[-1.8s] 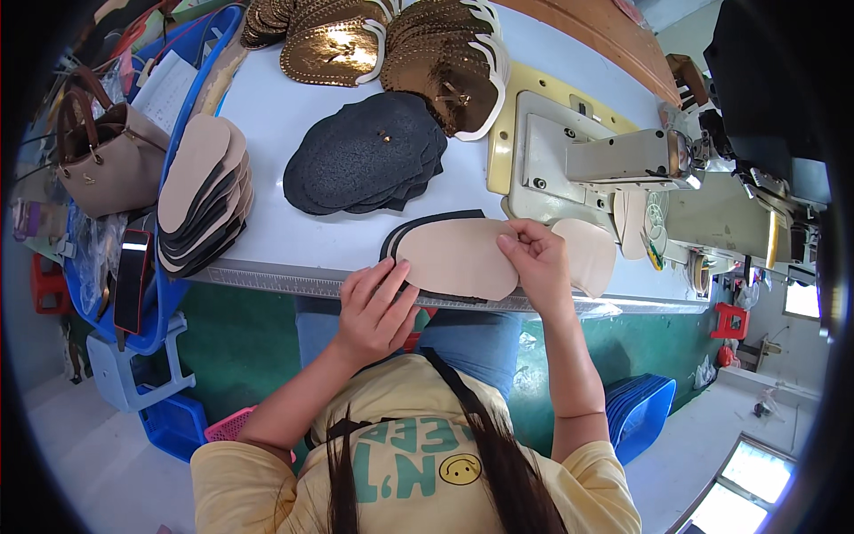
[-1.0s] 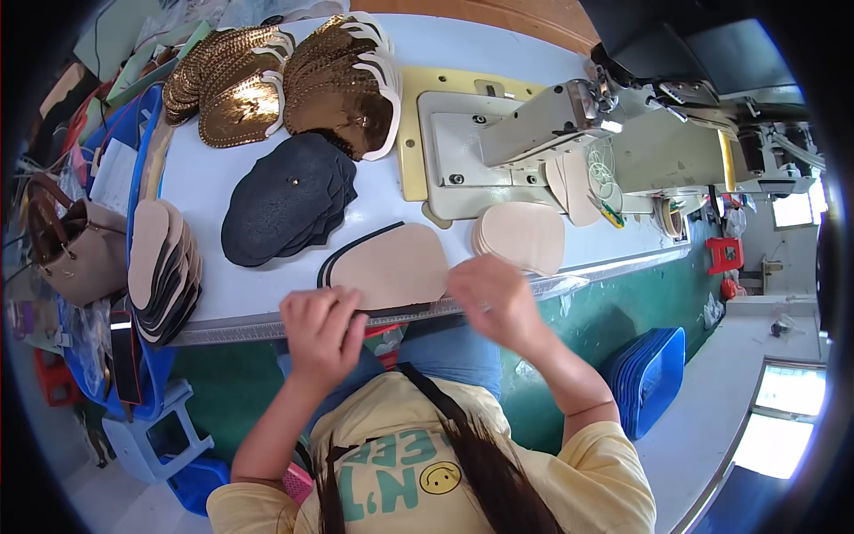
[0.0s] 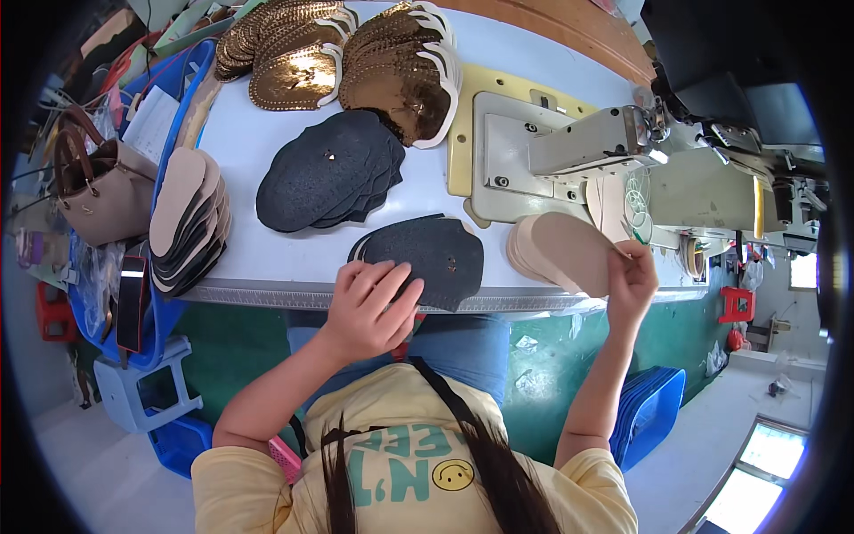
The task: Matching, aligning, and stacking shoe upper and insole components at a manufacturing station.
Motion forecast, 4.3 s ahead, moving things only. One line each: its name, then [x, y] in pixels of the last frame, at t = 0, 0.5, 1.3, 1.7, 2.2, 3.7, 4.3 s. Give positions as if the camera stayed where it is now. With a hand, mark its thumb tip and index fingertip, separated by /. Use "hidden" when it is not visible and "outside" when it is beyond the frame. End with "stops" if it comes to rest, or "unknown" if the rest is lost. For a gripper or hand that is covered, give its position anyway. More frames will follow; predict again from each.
beige oval lining piece: [576, 251] [437, 266] [429, 260] [429, 260] [429, 260] hidden hidden
black leather piece with stud: [315, 174] [315, 174] [315, 174] [322, 171] [416, 259] hidden hidden
beige oval lining piece: hidden [555, 245] [555, 245] [556, 249] [559, 251] [426, 260] [426, 260]
left hand: [404, 301]/[415, 285] [387, 308]/[393, 289] [376, 309]/[380, 291] [334, 212]/[320, 182] [408, 296]/[417, 281] [356, 251]/[349, 238] [349, 188]/[334, 149]
right hand: [610, 251]/[611, 250] [472, 249]/[474, 237] [507, 254]/[522, 239] [575, 245]/[586, 231] [589, 243]/[593, 236] [556, 240]/[564, 226] [561, 236]/[574, 220]

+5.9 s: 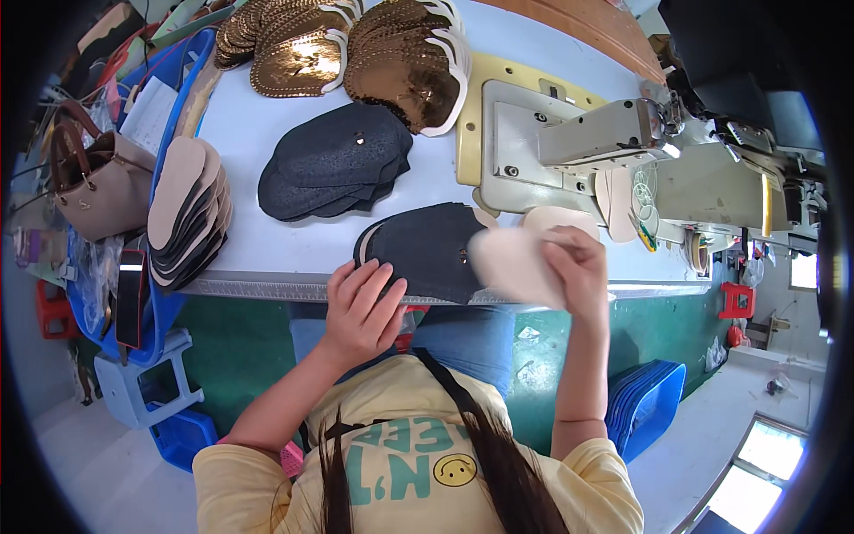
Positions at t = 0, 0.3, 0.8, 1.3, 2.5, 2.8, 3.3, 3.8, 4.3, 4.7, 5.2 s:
beige oval lining piece: [523, 264] [450, 258] [447, 258] [445, 258] [436, 251] [436, 251] [436, 251] [436, 251] hidden hidden hidden
black leather piece with stud: [339, 147] [339, 147] [339, 147] [339, 147] [341, 149] [340, 148] [345, 151] [431, 247] hidden hidden hidden
beige oval lining piece: [560, 218] [560, 218] [560, 218] [560, 218] [560, 218] [569, 242] [570, 247] [554, 269] [450, 252] [446, 253] [438, 246]
left hand: [394, 305]/[400, 283] [393, 304]/[404, 287] [393, 308]/[399, 288] [394, 306]/[396, 289] [338, 189]/[331, 137] [330, 185]/[329, 137] [330, 190]/[333, 144] [412, 287]/[427, 258] [402, 308]/[402, 286] [402, 310]/[402, 287] [404, 304]/[404, 276]
right hand: [545, 250]/[543, 236] [476, 239]/[475, 221] [468, 238]/[468, 225] [468, 237]/[468, 223] [570, 238]/[581, 215] [568, 228]/[584, 208] [580, 272]/[584, 264] [591, 259]/[588, 251] [489, 232]/[487, 217] [482, 232]/[479, 218] [472, 261]/[474, 239]

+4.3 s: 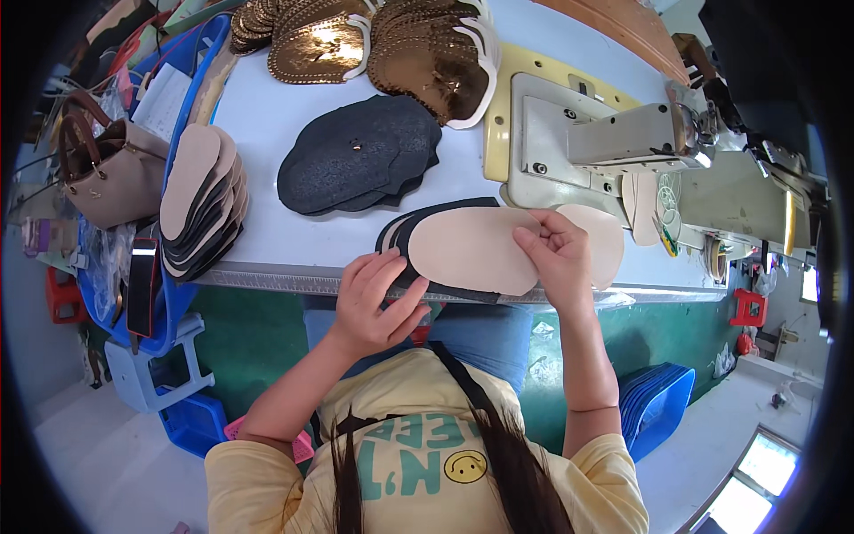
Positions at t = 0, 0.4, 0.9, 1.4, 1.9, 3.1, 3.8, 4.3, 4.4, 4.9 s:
black leather piece with stud: [342, 160] [342, 160] [342, 160] [342, 160] [337, 155] [452, 244] hidden hidden hidden hidden
beige oval lining piece: [596, 242] [596, 242] [596, 242] [596, 242] [596, 242] [549, 261] [481, 242] [479, 239] [478, 239] [469, 236]
left hand: [422, 303]/[424, 281] [422, 305]/[423, 282] [424, 299]/[426, 271] [347, 193]/[336, 159] [327, 182]/[338, 154] [427, 294]/[431, 274] [430, 295]/[434, 276] [427, 292]/[432, 274] [426, 293]/[432, 274] [429, 291]/[436, 263]
right hand: [514, 229]/[512, 214] [507, 230]/[504, 215] [496, 259]/[500, 236] [596, 229]/[600, 208] [594, 225]/[593, 198] [576, 239]/[576, 223] [506, 218]/[504, 207] [509, 223]/[512, 200] [514, 227]/[520, 196] [466, 296]/[472, 246]

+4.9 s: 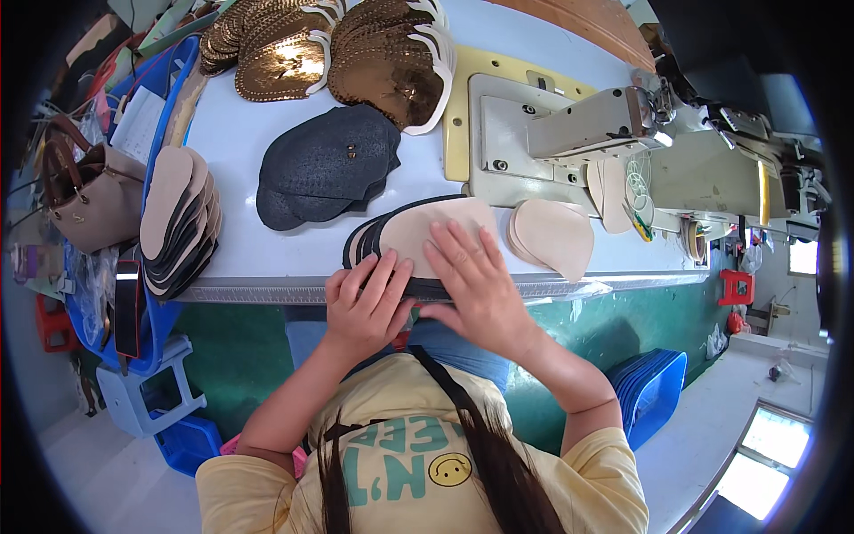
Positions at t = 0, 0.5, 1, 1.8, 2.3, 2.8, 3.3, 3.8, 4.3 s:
black leather piece with stud: [331, 156] [332, 156] [342, 156] [439, 242] hidden hidden hidden hidden hidden
beige oval lining piece: [554, 236] [552, 236] [551, 232] [555, 240] [455, 243] [449, 243] stops
black leather piece with stud: hidden hidden hidden [332, 160] [332, 160] [332, 160] [332, 160] [334, 152] [440, 242]
beige oval lining piece: hidden hidden hidden hidden [570, 234] [570, 234] [570, 234] [570, 234] [548, 235]
left hand: [401, 295]/[405, 267] [297, 187]/[297, 146] [323, 200]/[335, 170] [423, 287]/[429, 273] [411, 303]/[406, 278] [410, 299]/[403, 281] [366, 246]/[369, 221] [311, 188]/[323, 149] [427, 303]/[433, 255]
right hand: [437, 298]/[437, 247] [567, 241]/[581, 215] [563, 238]/[579, 222] [589, 232]/[584, 217] [489, 223]/[484, 211] [481, 233]/[485, 212] [538, 241]/[536, 217] [566, 221]/[568, 203] [565, 253]/[577, 245]

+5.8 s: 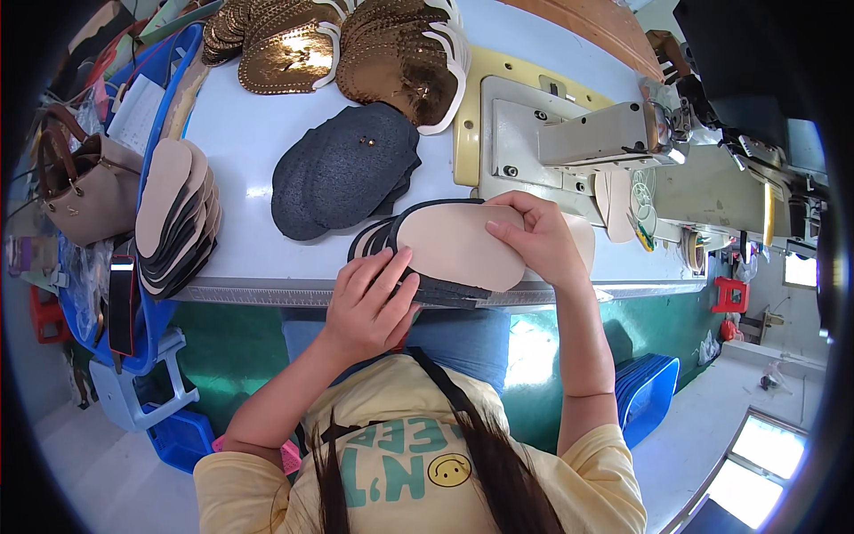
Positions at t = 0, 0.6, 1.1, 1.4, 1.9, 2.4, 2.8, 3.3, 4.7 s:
beige oval lining piece: [460, 246] [516, 251] [516, 251] [516, 251] [516, 251] [516, 251] [516, 251] [516, 251] hidden
black leather piece with stud: [358, 163] [358, 163] [349, 160] [343, 159] [443, 236] [439, 245] [439, 245] [439, 245] hidden
beige oval lining piece: [580, 240] [580, 240] [580, 240] [580, 240] [580, 240] [581, 250] [581, 250] [558, 312] [450, 247]
left hand: [409, 304]/[412, 278] [412, 302]/[415, 267] [362, 190]/[345, 145] [337, 189]/[338, 162] [446, 303]/[456, 256] [450, 307]/[472, 221] [451, 306]/[470, 217] [430, 317]/[423, 282] [430, 308]/[421, 287]
right hand: [486, 226]/[482, 209] [488, 319]/[494, 265] [563, 227]/[567, 207] [566, 233]/[570, 217] [568, 230]/[571, 209] [566, 244]/[585, 225] [567, 237]/[587, 229] [561, 334]/[566, 326] [494, 233]/[496, 218]

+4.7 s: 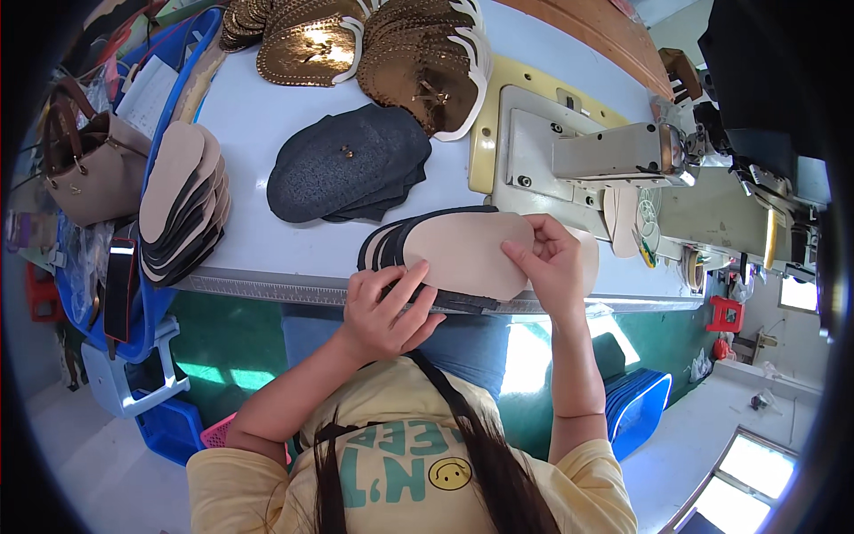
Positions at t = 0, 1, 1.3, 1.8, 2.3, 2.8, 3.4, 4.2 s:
beige oval lining piece: [468, 254] [510, 274] [510, 274] [510, 274] [510, 274] hidden hidden hidden
black leather piece with stud: [331, 167] [331, 167] [331, 167] [332, 159] [429, 195] [481, 210] stops
beige oval lining piece: [586, 258] [586, 258] [586, 258] [583, 269] [584, 295] [565, 279] [499, 253] [498, 251]
left hand: [435, 312]/[428, 291] [338, 204]/[330, 163] [333, 212]/[326, 162] [315, 196]/[317, 161] [387, 237]/[440, 208] [431, 315]/[438, 285] stops
right hand: [504, 241]/[506, 227] [570, 249]/[578, 225] [573, 249]/[579, 229] [572, 248]/[577, 239] [558, 317]/[572, 311] [572, 260]/[570, 251] [521, 249]/[520, 237] [522, 243]/[524, 233]

